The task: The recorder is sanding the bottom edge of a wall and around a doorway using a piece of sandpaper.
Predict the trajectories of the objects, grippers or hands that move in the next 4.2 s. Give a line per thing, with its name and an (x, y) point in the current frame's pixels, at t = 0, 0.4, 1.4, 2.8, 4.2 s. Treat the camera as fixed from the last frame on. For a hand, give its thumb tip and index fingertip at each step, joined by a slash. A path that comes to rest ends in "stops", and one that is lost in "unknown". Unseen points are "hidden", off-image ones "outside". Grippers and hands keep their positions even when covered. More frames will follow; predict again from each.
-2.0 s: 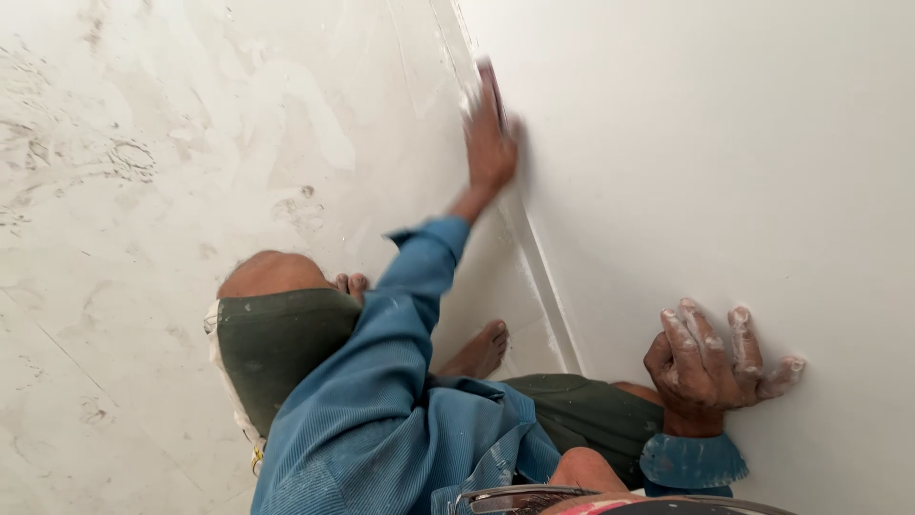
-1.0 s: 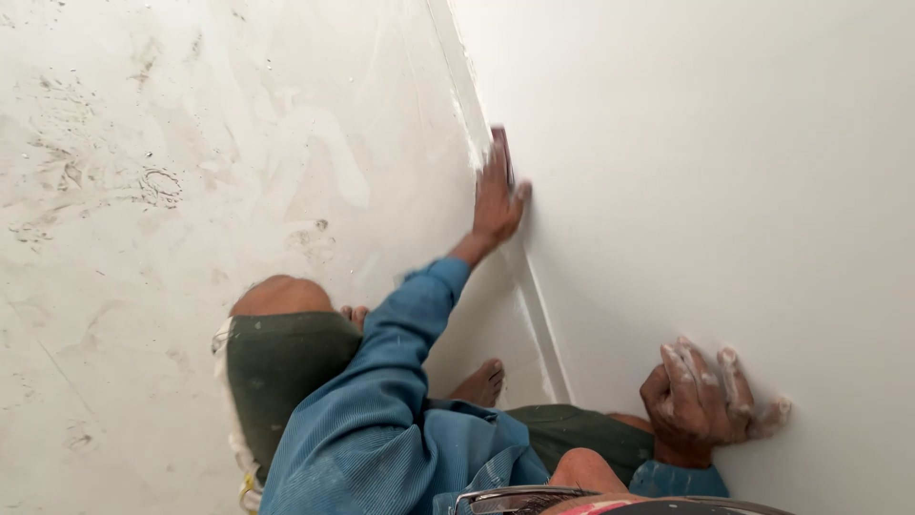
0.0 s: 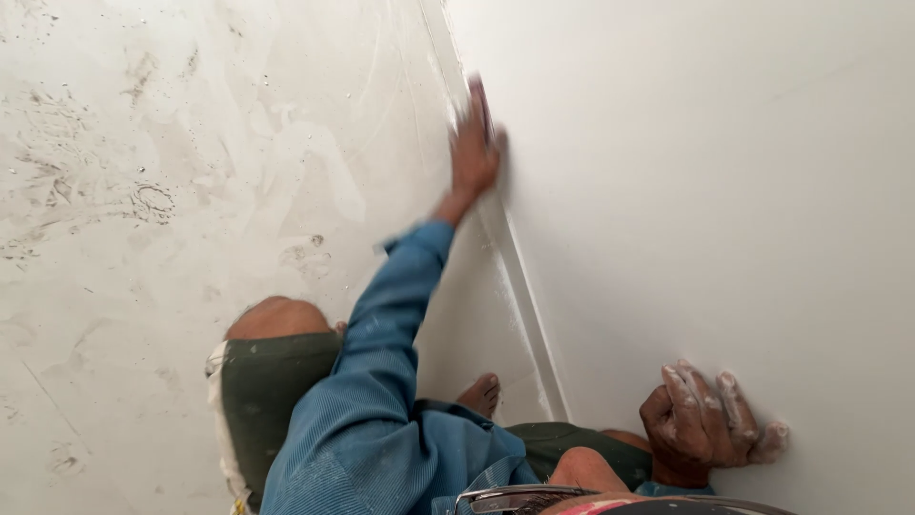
folded maroon sandpaper: (480, 100) (481, 94) (466, 56) (492, 156) (489, 144)
left hand: (506, 133)/(477, 95) (503, 123)/(477, 85) (493, 92)/(464, 55) (503, 176)/(483, 149) (314, 156)/(320, 147)
right hand: (678, 377)/(664, 374) (680, 377)/(669, 375) (680, 369)/(667, 365) (666, 369)/(652, 369) (472, 177)/(473, 140)

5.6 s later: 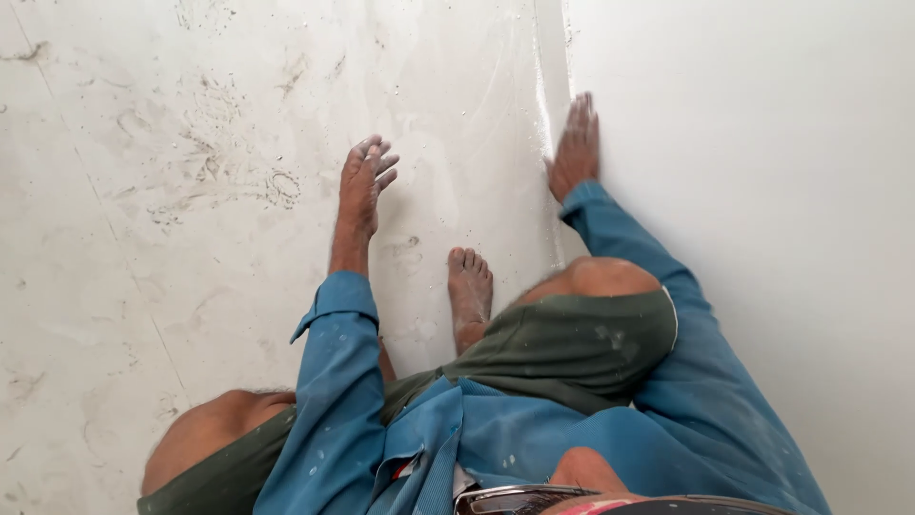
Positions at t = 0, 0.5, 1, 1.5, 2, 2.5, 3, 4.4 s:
folded maroon sandpaper: (583, 106) (587, 46) (587, 66) (583, 62) outside (552, 11) (539, 86) (578, 16)
left hand: (376, 146)/(378, 136) (364, 151)/(364, 142) (370, 142)/(370, 132) (372, 138)/(371, 127) (408, 133)/(403, 124) (485, 77)/(460, 69) (546, 63)/(537, 67) (591, 30)/(574, 10)
right hand: (546, 161)/(573, 118) (544, 109)/(571, 59) (545, 118)/(575, 67) (541, 109)/(571, 56) (556, 50)/outside (521, 46)/(533, 26) (547, 57)/(533, 70) (641, 178)/(637, 156)

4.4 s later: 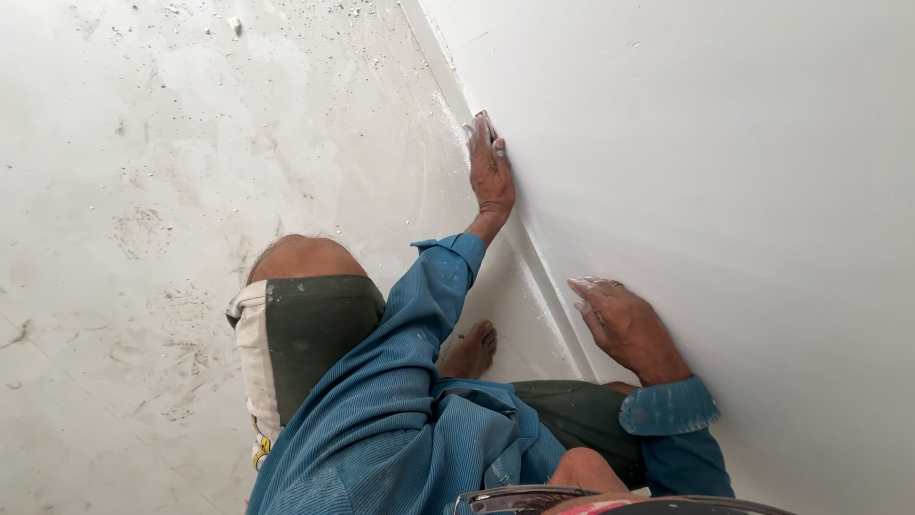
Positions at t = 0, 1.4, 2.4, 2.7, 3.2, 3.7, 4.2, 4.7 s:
folded maroon sandpaper: (486, 126) (488, 126) (464, 67) (471, 84) (473, 90) (478, 107) (472, 112) (488, 104)
left hand: (501, 141)/(482, 116) (500, 140)/(480, 113) (486, 102)/(464, 74) (488, 112)/(466, 83) (493, 124)/(472, 93) (489, 128)/(472, 100) (480, 129)/(460, 105) (494, 128)/(471, 100)
right hand: (581, 305)/(573, 281) (578, 295)/(570, 265) (563, 286)/(554, 254) (558, 276)/(550, 244) (554, 280)/(545, 245) (558, 272)/(551, 245) (581, 288)/(572, 259) (594, 302)/(583, 272)

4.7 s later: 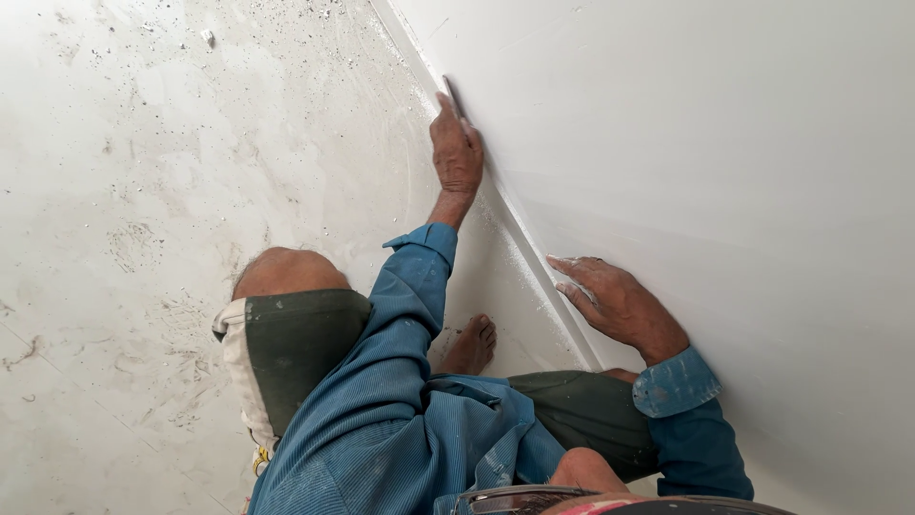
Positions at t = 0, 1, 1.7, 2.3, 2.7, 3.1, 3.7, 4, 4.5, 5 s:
folded maroon sandpaper: (453, 97) (466, 120) (454, 103) (447, 92) (440, 82) (448, 92) (462, 120) (467, 128) (433, 80) (415, 51)
left hand: (462, 121)/(436, 94) (480, 150)/(456, 119) (471, 131)/(447, 101) (463, 120)/(442, 91) (460, 117)/(437, 87) (465, 124)/(443, 95) (468, 132)/(446, 102) (470, 147)/(452, 113) (441, 98)/(419, 65) (424, 65)/(400, 31)
right hand: (564, 291)/(552, 260) (561, 295)/(547, 264) (558, 292)/(543, 261) (549, 283)/(536, 253) (546, 285)/(534, 253) (541, 279)/(529, 249) (535, 269)/(523, 240) (535, 269)/(524, 241) (586, 290)/(571, 260) (686, 317)/(686, 292)

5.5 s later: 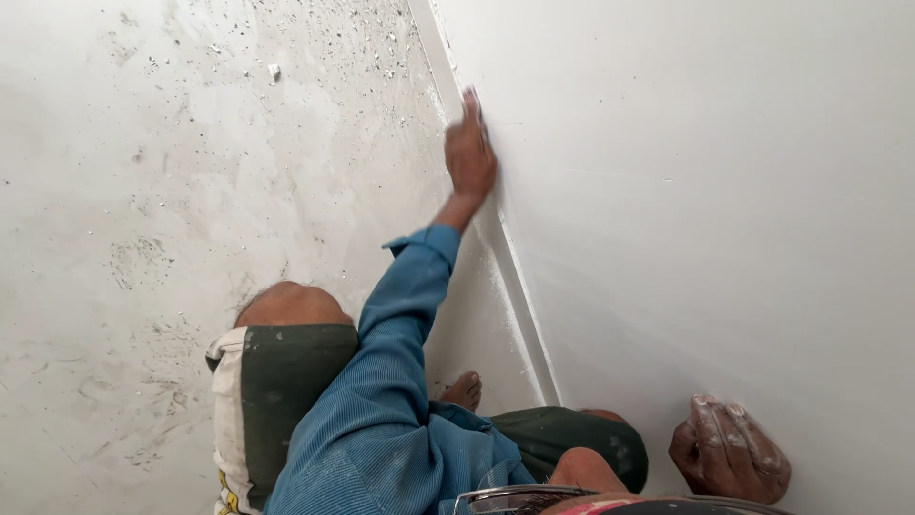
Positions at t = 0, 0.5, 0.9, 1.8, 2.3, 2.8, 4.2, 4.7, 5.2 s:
folded maroon sandpaper: (476, 104) (463, 70) (465, 75) (471, 86) (452, 49) (456, 54) (465, 75) (466, 81) (480, 143)
left hand: (481, 124)/(467, 92) (472, 100)/(456, 66) (470, 102)/(457, 67) (475, 113)/(461, 81) (464, 83)/(449, 50) (466, 87)/(451, 59) (474, 107)/(461, 75) (469, 117)/(458, 77) (487, 179)/(475, 132)
right hand: (701, 418)/(698, 401) (700, 414)/(699, 398) (698, 417)/(703, 401) (697, 412)/(698, 397) (704, 411)/(703, 399) (694, 404)/(691, 392) (699, 411)/(699, 398) (696, 404)/(692, 391) (672, 420)/(666, 400)

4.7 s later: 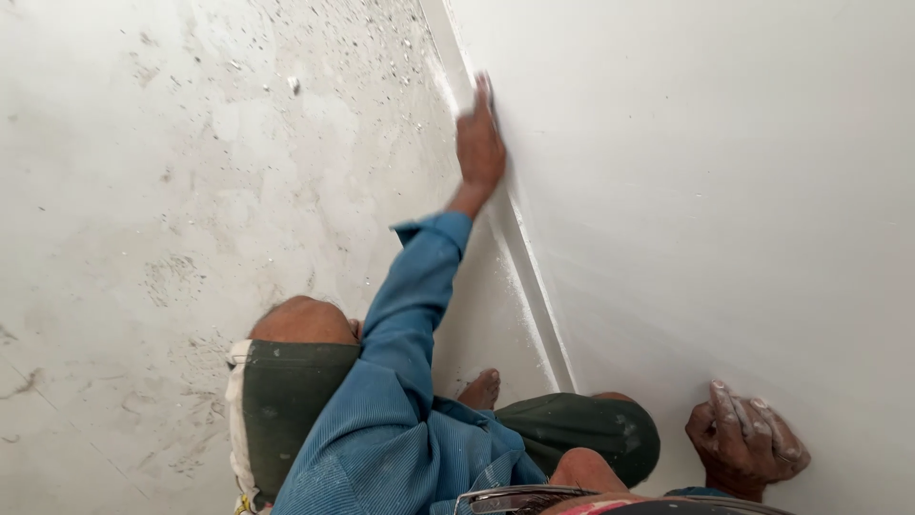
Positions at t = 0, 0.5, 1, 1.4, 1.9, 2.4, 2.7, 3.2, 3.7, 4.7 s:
folded maroon sandpaper: (488, 90) (502, 152) (500, 100) (505, 112) (479, 58) outside (463, 24) outside outside (477, 54)
left hand: (489, 124)/(480, 87) (508, 186)/(497, 141) (510, 121)/(494, 90) (512, 135)/(496, 104) (493, 72)/(475, 40) (465, 7)/outside (471, 42)/(452, 2) (466, 17)/outside outside (483, 78)/(465, 40)
right hand: (717, 404)/(713, 392) (692, 418)/(686, 400) (678, 389)/(676, 378) (677, 367)/(674, 361) (706, 315)/(698, 299) (678, 254)/(672, 240) (666, 266)/(669, 250) (665, 266)/(668, 250) (672, 266)/(676, 253) (666, 266)/(668, 256)

